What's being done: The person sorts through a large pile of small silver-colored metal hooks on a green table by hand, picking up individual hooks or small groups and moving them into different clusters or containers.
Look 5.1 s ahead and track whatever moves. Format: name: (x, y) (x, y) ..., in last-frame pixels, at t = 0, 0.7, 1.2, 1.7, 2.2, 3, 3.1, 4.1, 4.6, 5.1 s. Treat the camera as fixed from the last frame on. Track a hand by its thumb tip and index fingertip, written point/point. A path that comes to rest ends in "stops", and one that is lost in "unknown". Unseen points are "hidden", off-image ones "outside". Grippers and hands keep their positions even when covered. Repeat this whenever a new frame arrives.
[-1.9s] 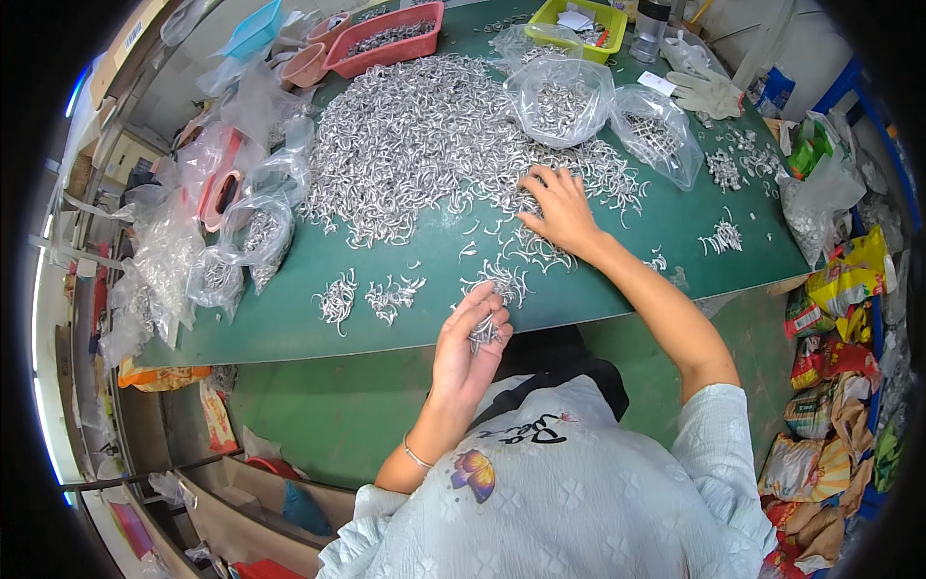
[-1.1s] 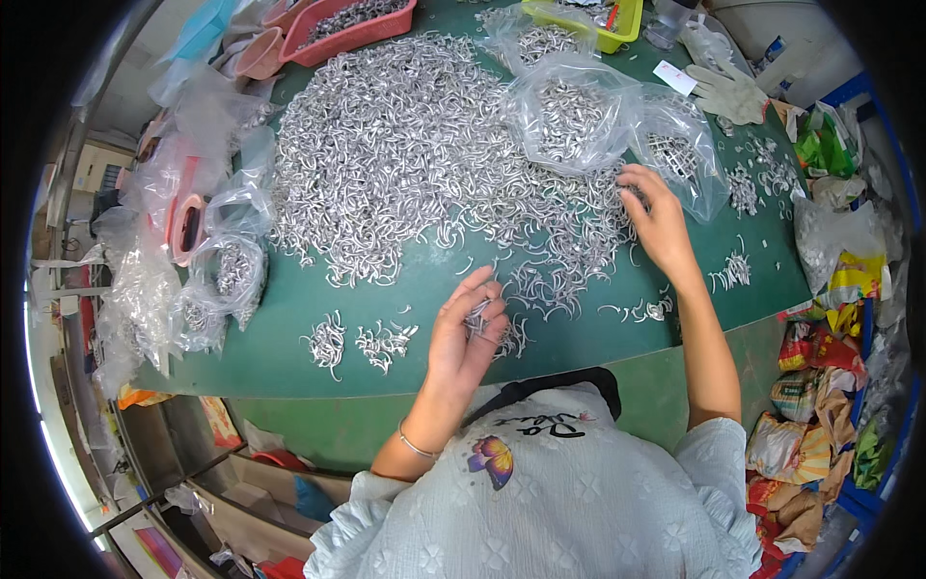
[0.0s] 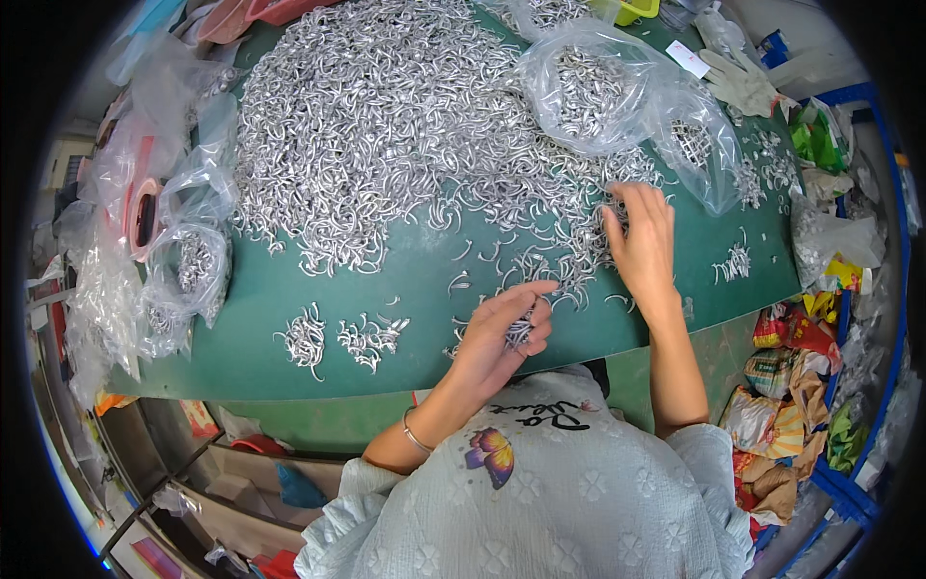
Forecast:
bunch of silver metal hooks: (518, 331) (515, 337) (501, 340) (494, 350) (477, 354) (464, 359) (463, 359) (472, 353) (463, 358) (464, 345)
left hand: (531, 294)/(553, 285) (529, 301)/(553, 297) (512, 303)/(535, 301) (503, 313)/(526, 314) (485, 319)/(509, 321) (471, 321)/(494, 326) (471, 321)/(494, 325) (480, 320)/(503, 322) (468, 322)/(489, 321) (468, 311)/(489, 306)
right hand: (603, 211)/(608, 192) (513, 229)/(525, 181) (492, 238)/(489, 190) (508, 213)/(502, 193) (504, 228)/(495, 206) (488, 241)/(495, 235) (497, 241)/(503, 235) (487, 248)/(489, 244) (501, 253)/(509, 251) (698, 255)/(700, 257)

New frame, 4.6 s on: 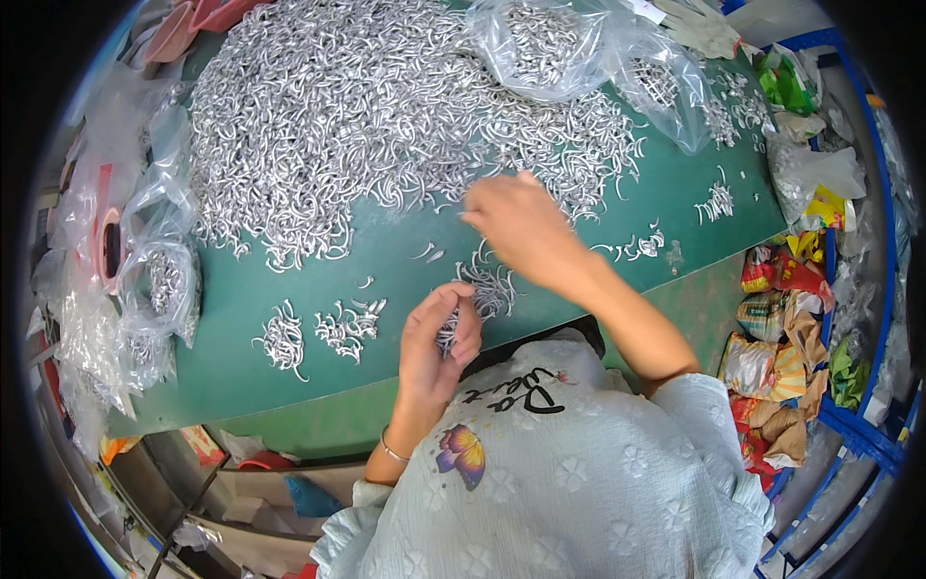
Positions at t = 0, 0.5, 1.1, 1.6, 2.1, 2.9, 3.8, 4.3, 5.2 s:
bunch of silver metal hooks: (449, 331) (447, 318) (449, 323) (450, 323) (451, 324) (457, 319) (484, 313) (517, 311) (540, 299)
left hand: (448, 292)/(470, 289) (447, 281)/(468, 273) (446, 285)/(469, 279) (444, 285)/(467, 278) (447, 285)/(472, 275) (456, 280)/(476, 268) (486, 279)/(510, 268) (519, 270)/(536, 289) (539, 260)/(566, 257)
right hand: (473, 217)/(481, 213) (680, 196)/(681, 198) (530, 225)/(523, 184) (541, 120)/(531, 107) (543, 242)/(550, 233) (649, 240)/(653, 228) (601, 231)/(591, 228) (596, 214)/(618, 179) (602, 194)/(607, 186)

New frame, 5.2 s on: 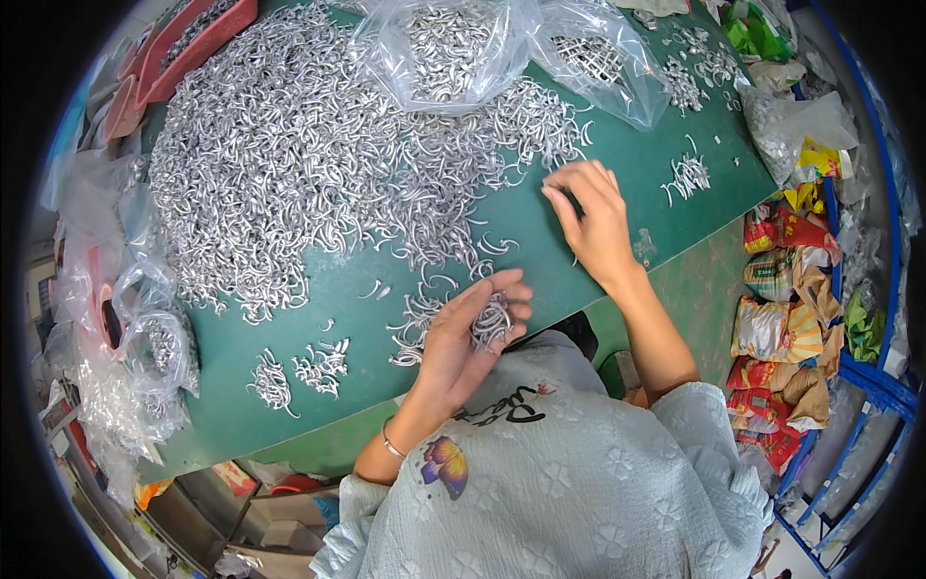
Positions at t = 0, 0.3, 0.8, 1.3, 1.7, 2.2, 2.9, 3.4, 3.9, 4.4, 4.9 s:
bunch of silver metal hooks: (491, 321) (495, 302) (498, 297) (480, 310) (491, 306) (502, 301) (497, 311) (500, 296) (503, 293) (495, 303) (503, 296)
single silver metal hook: (547, 185) (539, 207) hidden hidden hidden hidden hidden hidden hidden hidden hidden
single silver metal hook: hidden hidden hidden (586, 159) (659, 185) stops
single silver metal hook: hidden hidden hidden hidden hidden hidden hidden (572, 140) (546, 190) hidden hidden
single silver metal hook: hidden hidden hidden (583, 108) (583, 108) (583, 108) (583, 108) (583, 108) (583, 108) (578, 113) (550, 215)
left hand: (482, 283)/(515, 273) (486, 263)/(517, 249) (488, 252)/(511, 266) (476, 260)/(490, 288) (480, 262)/(512, 265) (486, 262)/(518, 261) (495, 265)/(519, 271) (490, 256)/(516, 251) (495, 256)/(520, 242) (490, 256)/(512, 263) (489, 257)/(520, 245)
right hand: (549, 196)/(551, 186) (557, 218)/(554, 209) (548, 187)/(560, 145) (577, 172)/(577, 156) (567, 189)/(565, 192) (561, 201)/(569, 191) (615, 172)/(626, 167) (570, 159)/(580, 156) (555, 206)/(554, 209) (579, 123)/(581, 114) (556, 205)/(544, 213)

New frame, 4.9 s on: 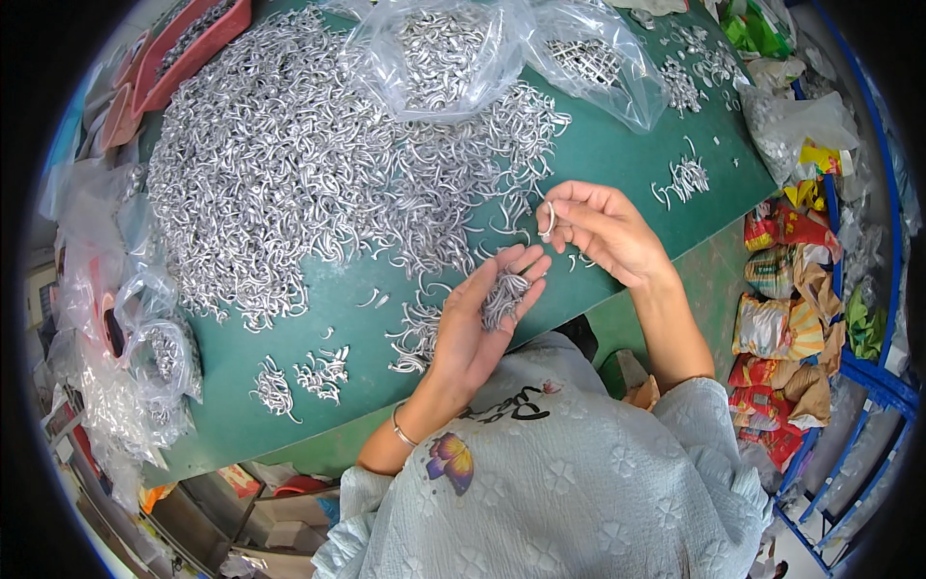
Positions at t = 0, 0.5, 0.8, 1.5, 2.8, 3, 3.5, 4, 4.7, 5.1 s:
bunch of silver metal hooks: (503, 298) (486, 303) (469, 282) (376, 292) (428, 292) (422, 284) (412, 282) (414, 297) (408, 309) (413, 305)
left hand: (490, 260)/(521, 247) (475, 266)/(500, 258) (436, 238)/(473, 257) (337, 269)/(368, 269) (411, 247)/(432, 275) (409, 238)/(424, 265) (398, 234)/(417, 262) (401, 249)/(416, 276) (391, 265)/(404, 285) (396, 262)/(409, 284)
right hand: (556, 208)/(544, 216) (617, 156)/(621, 143) (546, 127)/(558, 86) (417, 144)/(410, 104) (505, 187)/(492, 148) (503, 170)/(486, 154) (499, 156)/(493, 142) (478, 148)/(461, 135) (455, 200)/(432, 149) (441, 226)/(431, 170)

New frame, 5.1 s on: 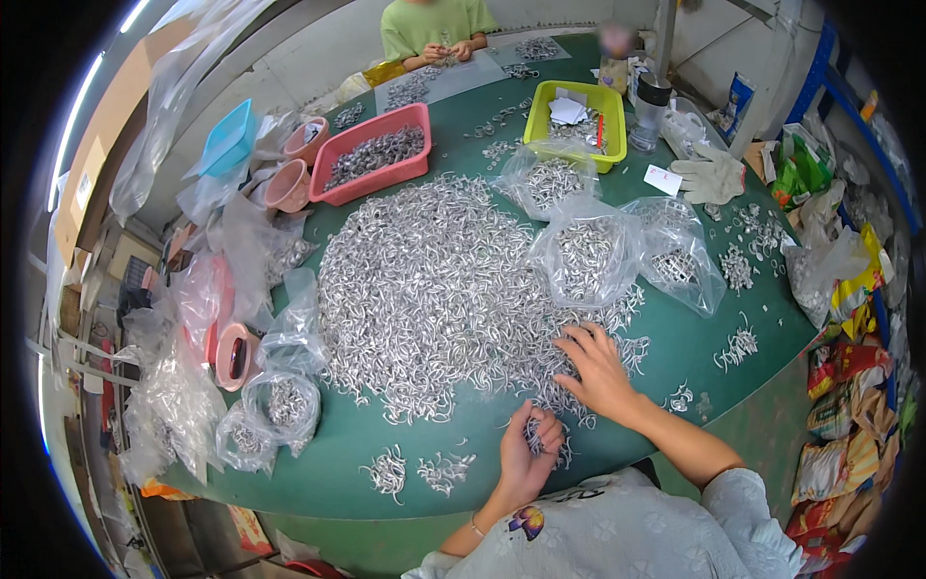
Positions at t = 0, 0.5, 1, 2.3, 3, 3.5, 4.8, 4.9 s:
bunch of silver metal hooks: (534, 434) (535, 435) (542, 450) (546, 436) (575, 427) (577, 427) (569, 436) (571, 436)
left hand: (527, 402)/(535, 419) (528, 403)/(536, 420) (538, 413)/(547, 438) (542, 402)/(552, 418) (568, 398)/(586, 397) (574, 403)/(590, 393) stops
right hand: (559, 384)/(559, 341) (556, 391)/(560, 342) (540, 394)/(532, 379) (626, 348)/(620, 351) (619, 339)/(624, 335) (606, 351)/(612, 342) (620, 349)/(620, 343) (610, 354)/(611, 346)

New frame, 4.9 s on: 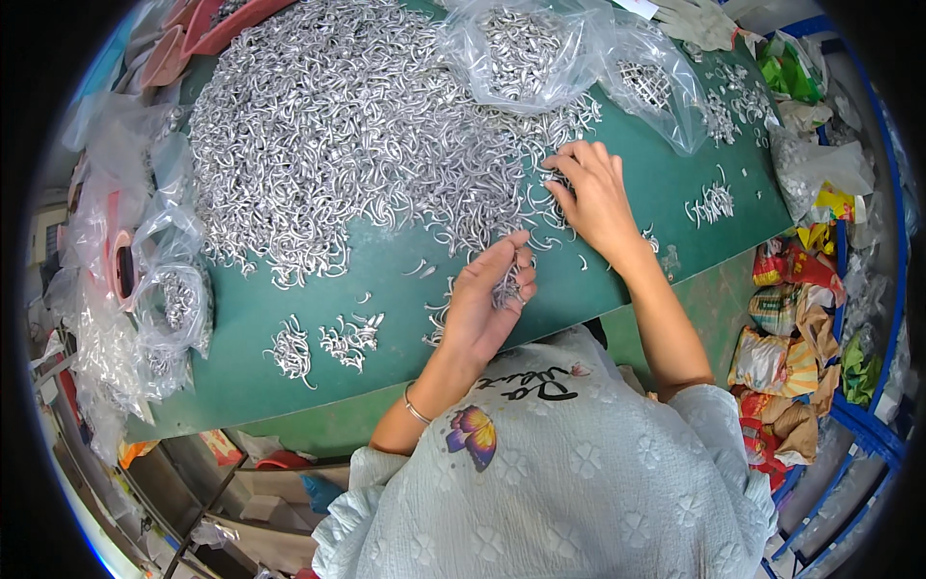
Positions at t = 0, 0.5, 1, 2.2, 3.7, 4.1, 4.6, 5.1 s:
bunch of silver metal hooks: (506, 285) (510, 286) (515, 283) (505, 289) (520, 292) (520, 292) (523, 275) (519, 281)
single silver metal hook: hidden hidden hidden hidden (578, 150) (578, 150) (548, 242) hidden
left hand: (505, 244)/(525, 233) (506, 249)/(525, 236) (509, 250)/(529, 237) (508, 247)/(527, 242) (523, 255)/(541, 253) (523, 256)/(540, 254) (520, 238)/(540, 235) (513, 241)/(537, 241)
right hand: (556, 181)/(557, 171) (566, 165)/(568, 157) (552, 166)/(556, 163) (531, 225)/(536, 175) (579, 166)/(589, 164) (569, 169)/(582, 169) (564, 221)/(567, 215) (585, 192)/(590, 186)

